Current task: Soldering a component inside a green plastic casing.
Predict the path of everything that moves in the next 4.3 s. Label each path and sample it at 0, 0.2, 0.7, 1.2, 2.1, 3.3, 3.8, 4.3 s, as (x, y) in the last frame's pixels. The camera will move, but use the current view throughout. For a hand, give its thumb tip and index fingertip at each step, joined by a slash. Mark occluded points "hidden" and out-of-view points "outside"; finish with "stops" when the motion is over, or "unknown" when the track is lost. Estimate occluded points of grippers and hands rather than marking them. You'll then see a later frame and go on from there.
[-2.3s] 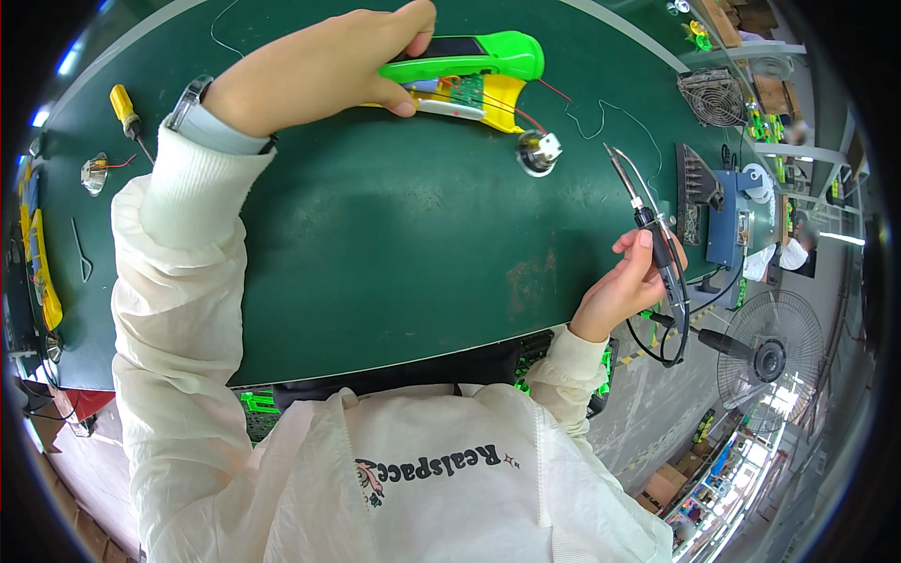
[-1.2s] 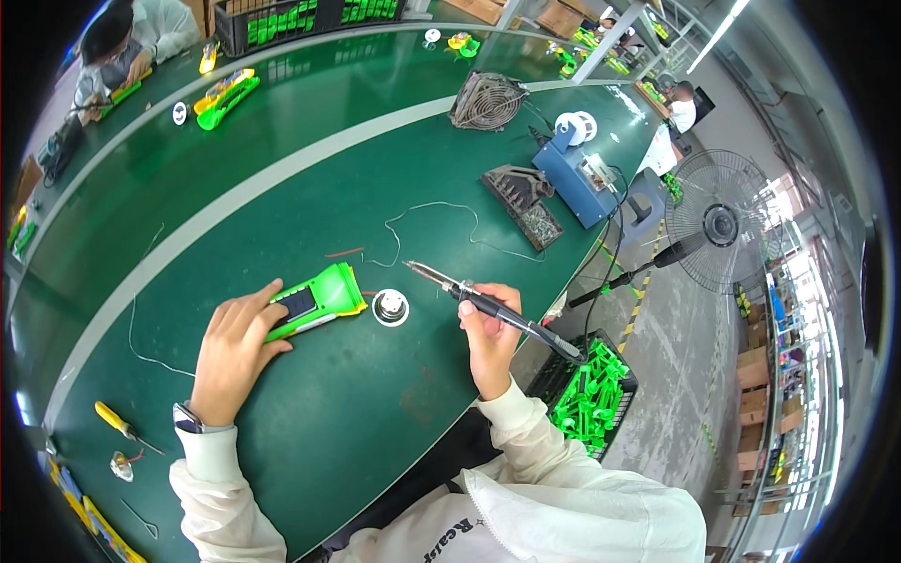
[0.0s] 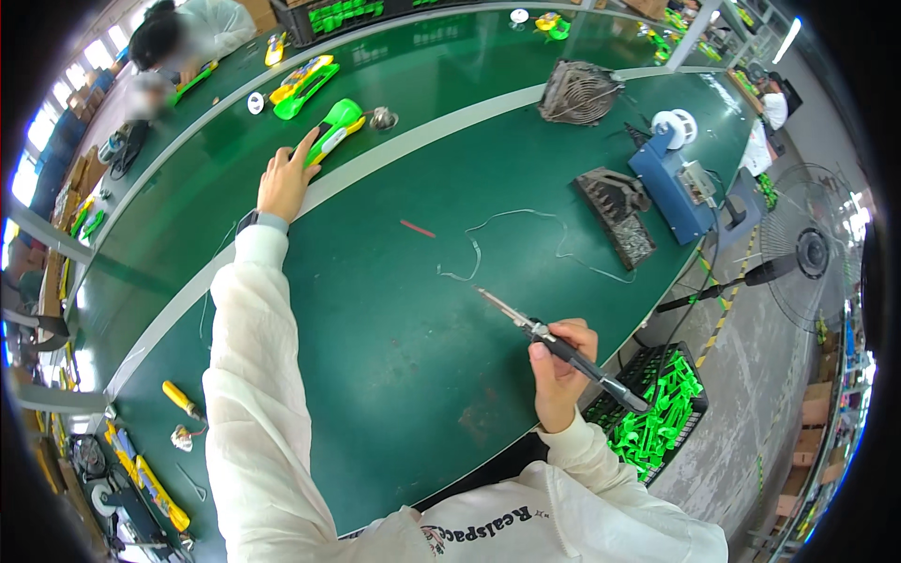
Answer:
green and yellow plastic flashlight casing: (327, 137) (330, 131) (343, 126) stops
soldering iron with solder feed tube: (560, 349) (560, 346) (564, 333) (566, 331) (571, 334) (548, 365) (537, 353) (531, 349)
left hand: (317, 168)/(318, 129) (326, 151)/(323, 110) outside unknown
right hand: (531, 347)/(554, 328) (533, 347)/(556, 325) (544, 331)/(564, 313) (545, 331)/(564, 312) (562, 335)/(573, 318) (526, 384)/(554, 380) (521, 387)/(540, 355) (518, 368)/(534, 336)

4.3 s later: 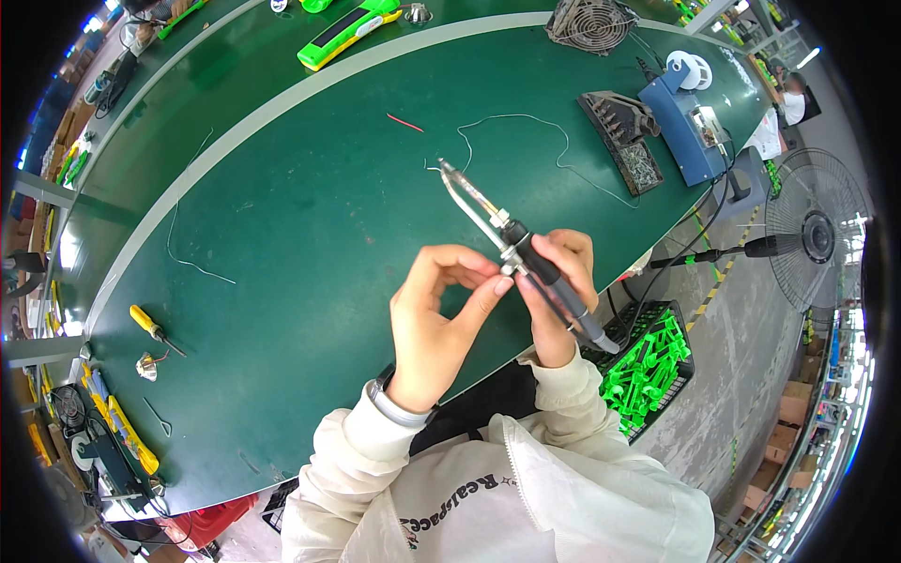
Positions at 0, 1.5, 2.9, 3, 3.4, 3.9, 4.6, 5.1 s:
soldering iron with solder feed tube: (527, 253) (567, 213) (566, 231) (565, 231) (574, 233) stops
left hand: (505, 283)/(484, 259) (577, 233)/(575, 213) (588, 247)/(587, 236) (588, 246)/(586, 235) (593, 254)/(590, 244) (595, 254)/(594, 233) (592, 250)/(591, 243) (597, 255)/(596, 238)
right hand: (510, 278)/(531, 238) (636, 309)/(607, 314) (601, 224)/(598, 236) (602, 222)/(599, 231) (589, 200)/(600, 201) (595, 197)/(603, 197) (598, 201)/(599, 204) (597, 192)/(601, 194)

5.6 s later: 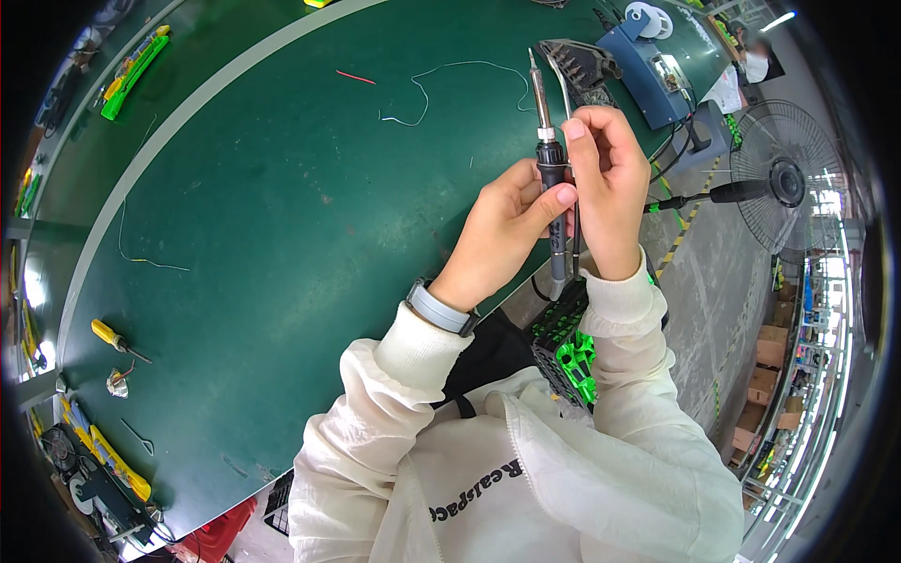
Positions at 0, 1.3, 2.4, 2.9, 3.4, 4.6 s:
left hand: (569, 186)/(570, 170) (560, 181)/(567, 200) (551, 177)/(551, 194) (552, 179)/(546, 199) (550, 179)/(545, 194) (549, 181)/(550, 189)

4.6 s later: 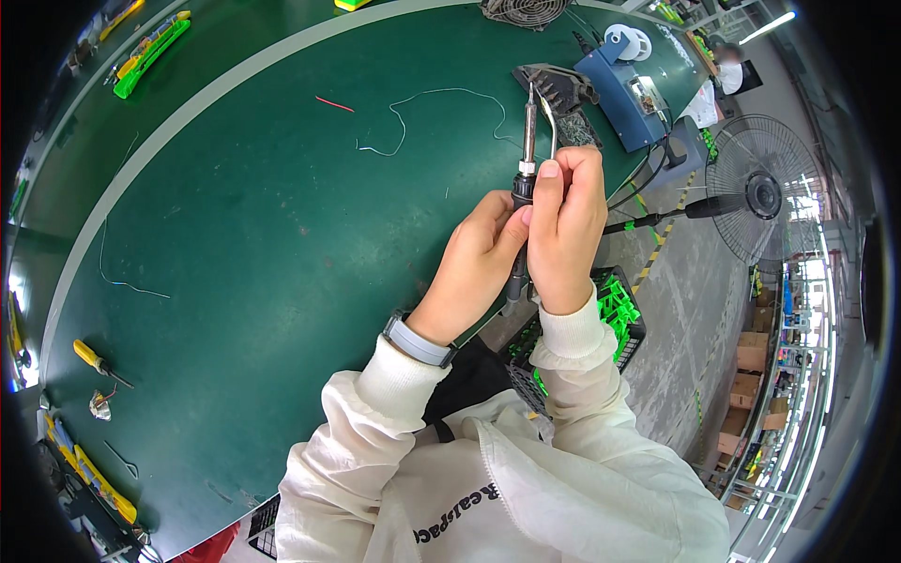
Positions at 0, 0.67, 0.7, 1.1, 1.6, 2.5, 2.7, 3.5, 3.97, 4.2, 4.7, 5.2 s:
left hand: (524, 211)/(525, 218) (524, 208)/(531, 211) (524, 208)/(531, 211) (524, 212)/(530, 211) (526, 210)/(532, 207) (532, 220)/(535, 202) (531, 221)/(534, 202) (536, 220)/(536, 204) (539, 223)/(535, 205) (538, 224)/(535, 204) (538, 224)/(537, 208) (542, 240)/(543, 214)
right hand: (544, 164)/(554, 169) (547, 161)/(548, 168) (547, 161)/(548, 168) (545, 161)/(548, 166) (543, 160)/(549, 164) (544, 160)/(549, 166) (543, 159)/(548, 165) (552, 158)/(546, 166) (561, 189)/(563, 187) (543, 179)/(551, 182) (560, 207)/(565, 198) (567, 232)/(579, 212)

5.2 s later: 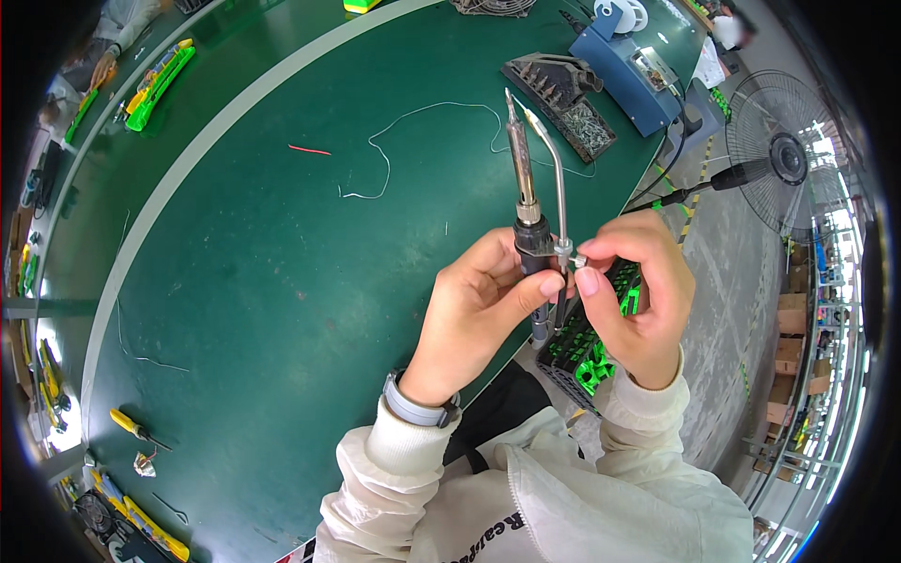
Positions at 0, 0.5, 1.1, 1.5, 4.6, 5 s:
left hand: (554, 279)/(552, 245) (556, 281)/(552, 246) (557, 281)/(551, 240) (553, 276)/(546, 236) (575, 295)/(548, 241) (568, 283)/(560, 238)
right hand: (581, 267)/(592, 246) (577, 268)/(593, 252) (570, 255)/(587, 258) (566, 253)/(583, 257) unknown

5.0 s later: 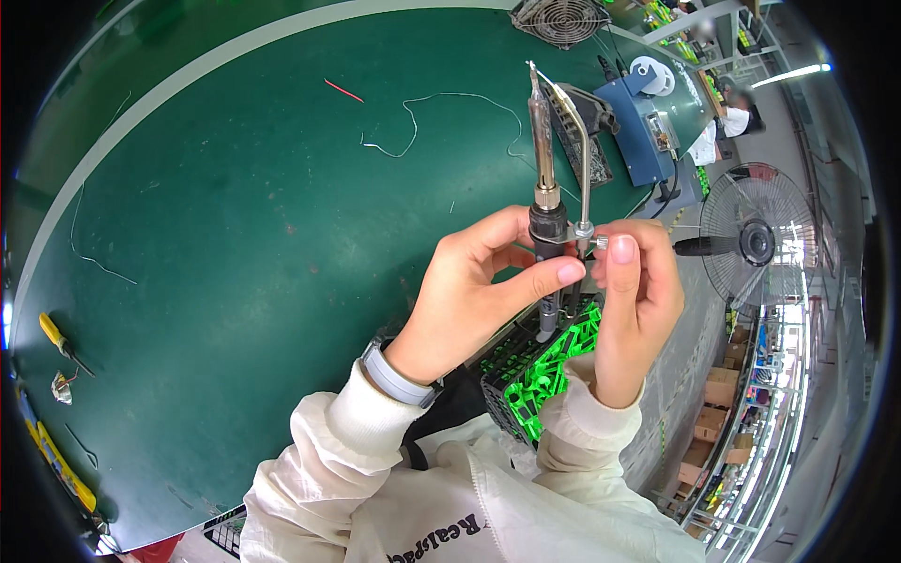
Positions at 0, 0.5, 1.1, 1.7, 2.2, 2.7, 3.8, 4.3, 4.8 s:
soldering iron with solder feed tube: (549, 220) (547, 229) (536, 223) (543, 233) (545, 235) (555, 239) (556, 238) (552, 236) (548, 230)
right hand: (609, 236)/(608, 237) (583, 245)/(599, 243) (569, 232)/(583, 238) (582, 205)/(591, 213) (575, 199)/(587, 201) (578, 204)/(595, 200) (584, 198)/(596, 198) (582, 195)/(591, 196) (586, 190)/(579, 185)

